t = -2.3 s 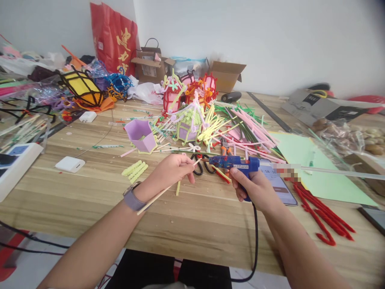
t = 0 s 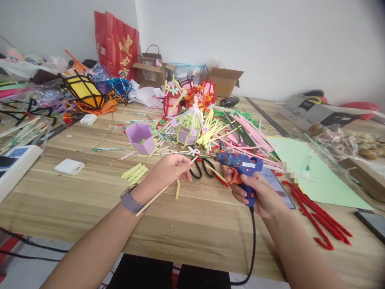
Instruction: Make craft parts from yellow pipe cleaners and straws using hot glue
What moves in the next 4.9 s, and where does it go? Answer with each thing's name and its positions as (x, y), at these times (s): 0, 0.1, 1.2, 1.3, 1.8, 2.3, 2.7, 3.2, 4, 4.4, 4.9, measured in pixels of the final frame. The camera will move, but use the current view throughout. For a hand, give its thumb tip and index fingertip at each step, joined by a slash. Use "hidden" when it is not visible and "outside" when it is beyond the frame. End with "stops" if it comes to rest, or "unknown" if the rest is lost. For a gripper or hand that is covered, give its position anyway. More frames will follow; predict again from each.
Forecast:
blue hot glue gun: (244, 168) (243, 168) (236, 168) stops
right hand: (239, 175)/(230, 176) (238, 172)/(231, 177) (231, 168)/(229, 180) stops

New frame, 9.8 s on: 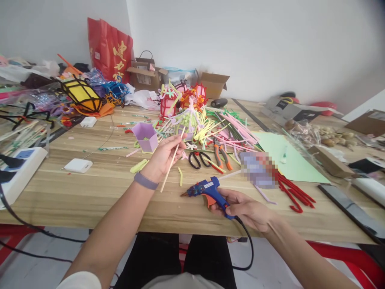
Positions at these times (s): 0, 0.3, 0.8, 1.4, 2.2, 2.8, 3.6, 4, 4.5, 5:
thin wooden stick: (173, 160) (173, 161) (176, 165) (185, 169) (187, 170) (188, 170) (193, 167) (194, 165) (196, 165) (201, 162)
short yellow pipe cleaner: (217, 167) (217, 167) (210, 158) (212, 154) (208, 156) (206, 161) (208, 163) (209, 161) (210, 163) (213, 165)
left hand: (185, 137)/(187, 136) (187, 140)/(189, 137) (196, 151)/(197, 153) (200, 156)/(203, 153) (202, 159)/(206, 160) (205, 159)/(197, 165) (202, 153)/(202, 169) (208, 162)/(208, 161) (209, 162)/(213, 162) (215, 166)/(218, 162)
right hand: (227, 215)/(209, 196) (216, 205)/(212, 201) (208, 158)/(207, 160) (212, 153)/(213, 160) (208, 156)/(210, 163) (206, 161)/(213, 170) (210, 161)/(211, 168) (211, 160)/(212, 167) (212, 160)/(212, 166) (216, 166)/(217, 168)

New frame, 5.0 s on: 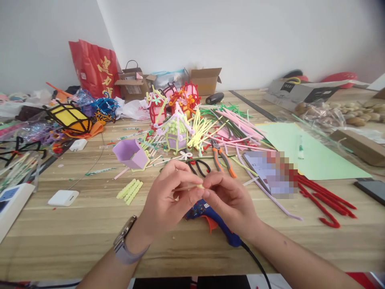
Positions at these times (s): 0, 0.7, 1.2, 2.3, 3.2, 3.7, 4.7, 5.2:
thin wooden stick: (182, 189) (186, 194) (181, 189) (184, 212) (184, 206) (191, 212) (199, 177) (208, 177)
short yellow pipe cleaner: (200, 187) (203, 188) (202, 176) (198, 174) (195, 182) (178, 165) (177, 174) (182, 177)
left hand: (200, 192)/(203, 187) (202, 188)/(203, 184) (196, 178)/(203, 172) (200, 175)/(197, 171) (200, 172)/(196, 178) (179, 158)/(178, 170) (173, 168)/(167, 185) (180, 171)/(178, 187)
right hand: (202, 190)/(204, 192) (204, 195)/(205, 198) (204, 183)/(207, 187) (201, 178)/(199, 180) (198, 189)/(200, 198) (176, 166)/(188, 177) (183, 173)/(186, 183) (185, 171)/(190, 179)

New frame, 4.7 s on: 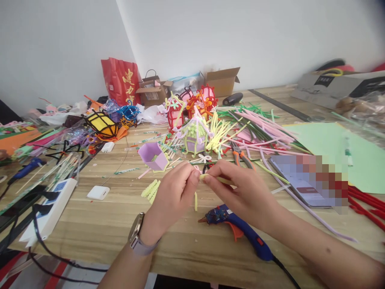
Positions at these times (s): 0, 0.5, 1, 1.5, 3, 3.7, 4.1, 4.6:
thin wooden stick: (226, 181) (235, 181) (261, 187) (246, 177) (249, 182) (248, 181) (243, 179) (249, 187)
short yellow pipe cleaner: (202, 177) (207, 180) (219, 193) (218, 184) stops
left hand: (198, 171)/(192, 188) (205, 174)/(203, 190) (218, 183)/(212, 208) (215, 186)/(214, 197) (217, 186)/(216, 195) (212, 182)/(210, 194) (216, 187)/(214, 192) (214, 183)/(214, 193)
right hand: (208, 177)/(211, 187) (210, 175)/(215, 182) (226, 192)/(225, 201) (222, 185)/(216, 187) (222, 185)/(220, 186) (222, 184)/(217, 186) (222, 183)/(220, 187) (222, 186)/(217, 186)

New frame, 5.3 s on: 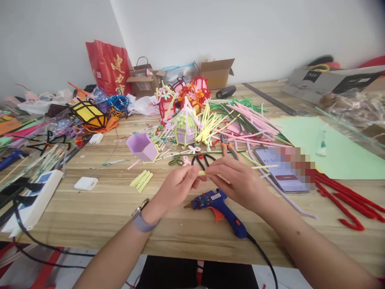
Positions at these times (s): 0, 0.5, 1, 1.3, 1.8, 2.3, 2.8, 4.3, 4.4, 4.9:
thin wooden stick: (239, 169) (231, 166) (231, 164) (225, 166) (222, 154) (222, 153) (231, 163) (236, 169) stops
short yellow pipe cleaner: (202, 173) (201, 174) (201, 171) (202, 172) (200, 160) (198, 162) (202, 171) (210, 182) stops
left hand: (198, 166)/(201, 185) (200, 177)/(199, 182) (199, 170)/(195, 187) (199, 173)/(199, 179) (191, 164)/(191, 173) (193, 163)/(194, 169) (200, 170)/(200, 180) (204, 179)/(204, 186) (203, 178)/(203, 185) (206, 176)/(205, 193)
right hand: (210, 174)/(205, 176) (205, 174)/(203, 176) (208, 173)/(203, 175) (207, 171)/(205, 173) (217, 170)/(215, 164) (235, 219)/(229, 213) (205, 172)/(202, 172) (215, 178)/(205, 181) stops

